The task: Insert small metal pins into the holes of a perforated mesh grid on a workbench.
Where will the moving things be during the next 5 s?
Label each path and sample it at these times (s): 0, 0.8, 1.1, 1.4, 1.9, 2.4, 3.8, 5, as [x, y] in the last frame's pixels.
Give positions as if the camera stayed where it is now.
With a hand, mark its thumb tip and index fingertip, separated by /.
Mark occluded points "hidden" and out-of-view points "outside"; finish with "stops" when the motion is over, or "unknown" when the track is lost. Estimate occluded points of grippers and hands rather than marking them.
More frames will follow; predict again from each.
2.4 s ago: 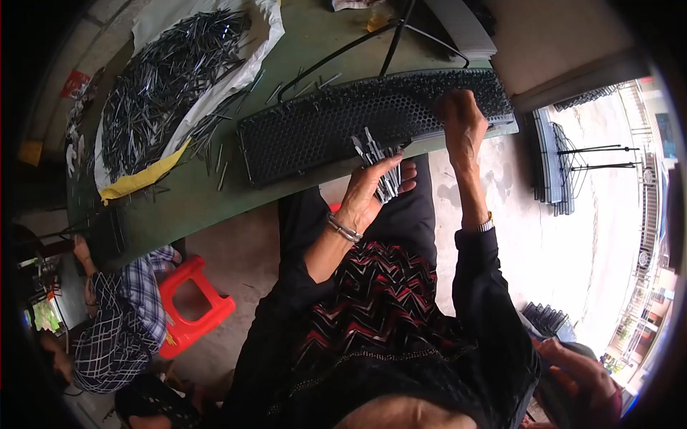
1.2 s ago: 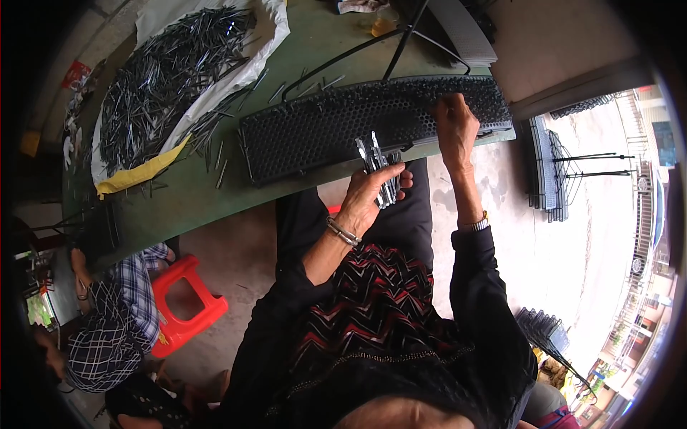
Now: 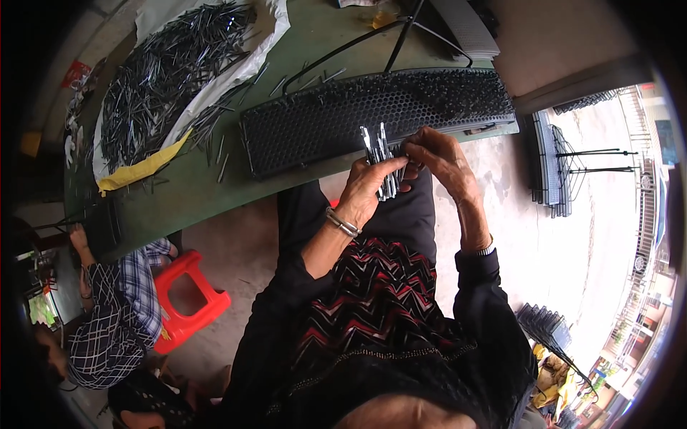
left hand: [405, 158]/[409, 156] [393, 151]/[399, 149] [392, 154]/[397, 155] [397, 155]/[398, 155] [399, 155]/[403, 154] [403, 160]/[407, 159] [404, 159]/[408, 158] [393, 156]/[394, 157]
right hand: [410, 147]/[410, 148] [459, 112]/[457, 112] [455, 99]/[457, 101] [453, 95]/[456, 97] [442, 100]/[443, 96] [420, 138]/[420, 131] [412, 148]/[408, 143] [464, 112]/[464, 112]

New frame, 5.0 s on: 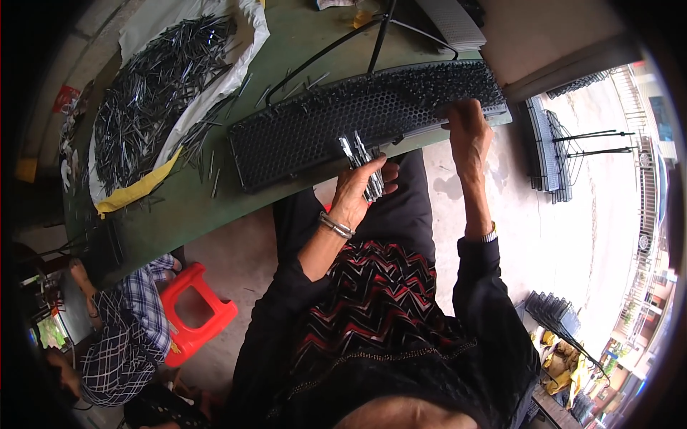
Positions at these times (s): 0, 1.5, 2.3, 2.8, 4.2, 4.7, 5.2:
bundle of metal pins: [364, 166] [393, 180] [402, 174] [400, 176] [361, 153] [359, 158] [362, 162]
left hand: [383, 158]/[385, 158] [418, 182]/[412, 193] [427, 176]/[419, 186] [424, 181]/[418, 190] [385, 148]/[383, 155] [384, 157]/[386, 159] [384, 160]/[385, 165]
right hand: [453, 107]/[454, 107] [438, 115]/[438, 106] [462, 113]/[462, 111] [435, 124]/[438, 119] [400, 126]/[399, 131] [401, 129]/[400, 133] [400, 134]/[400, 136]

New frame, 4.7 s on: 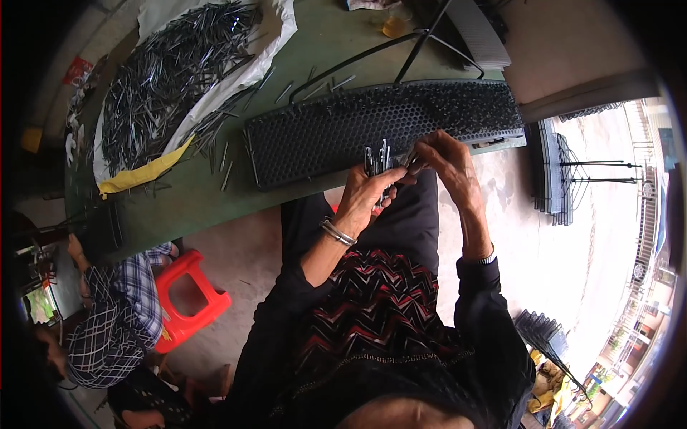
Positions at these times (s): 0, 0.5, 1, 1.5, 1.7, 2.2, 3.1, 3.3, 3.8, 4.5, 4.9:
bundle of metal pins: [378, 168] [381, 172] [385, 176] [389, 178] [389, 178] [382, 172] [386, 169] [384, 168] [385, 168] [389, 176] [391, 177]
right hand: [423, 145]/[421, 148] [421, 149]/[420, 150] [454, 103]/[457, 100] [445, 98]/[447, 99] [440, 100]/[441, 100] [432, 115]/[433, 103] [421, 155]/[417, 154] [422, 154]/[418, 153] [455, 123]/[453, 122] [454, 110]/[455, 107] [450, 111]/[451, 110]

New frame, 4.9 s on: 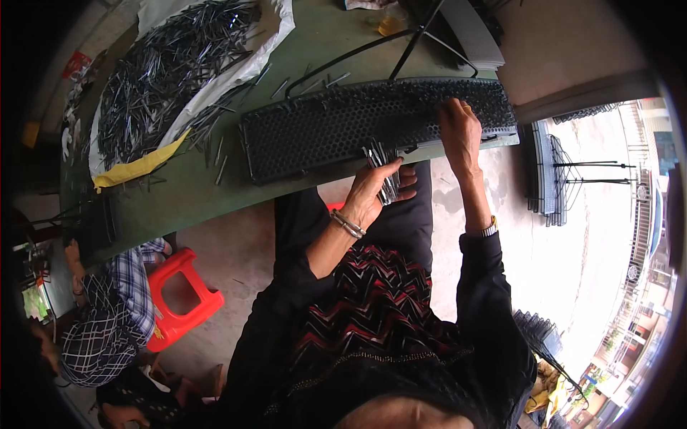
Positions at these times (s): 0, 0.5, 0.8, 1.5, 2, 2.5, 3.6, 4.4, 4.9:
left hand: [400, 161]/[404, 161] [402, 160]/[404, 163] [402, 160]/[402, 166] [405, 165]/[405, 168] [406, 165]/[408, 167] [413, 174]/[413, 175] [405, 164]/[407, 166] [399, 161]/[403, 161] [410, 166]/[411, 166]
right hand: [443, 108]/[445, 107] [441, 105]/[441, 102] [445, 107]/[445, 102] [443, 111]/[442, 104] [439, 118]/[443, 104] [422, 166]/[424, 167] [444, 121]/[447, 113] [467, 129]/[467, 127] [433, 150]/[436, 144]

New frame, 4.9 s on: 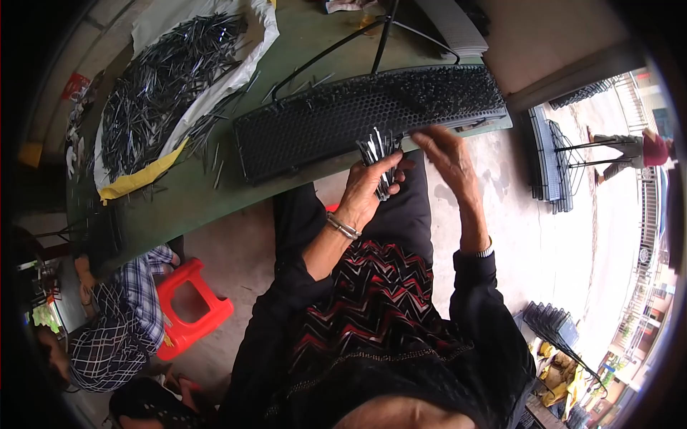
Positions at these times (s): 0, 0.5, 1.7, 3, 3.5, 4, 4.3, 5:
left hand: [399, 155]/[400, 155] [395, 156]/[397, 157] [384, 148]/[388, 147] [378, 146]/[384, 146] [382, 151]/[385, 150] [383, 151]/[385, 152] stops
right hand: [422, 138]/[425, 132] [406, 136]/[406, 140] [411, 86]/[412, 85] [420, 104]/[419, 106] [422, 91]/[423, 90] [420, 95]/[419, 93] [418, 93]/[417, 91] [412, 90]/[414, 88]

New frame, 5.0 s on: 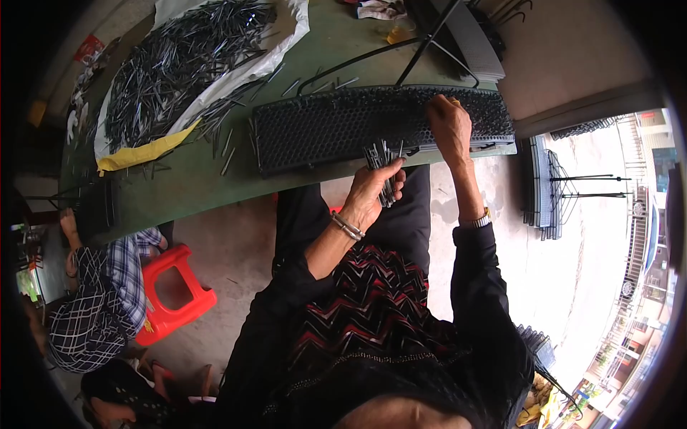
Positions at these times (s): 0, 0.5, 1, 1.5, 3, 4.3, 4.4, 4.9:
right hand: [431, 106]/[432, 104] [429, 112]/[430, 109] [413, 156]/[412, 153] [418, 155]/[417, 158] [440, 118]/[440, 115] [458, 127]/[458, 129] [456, 127]/[456, 129] [448, 126]/[449, 124]

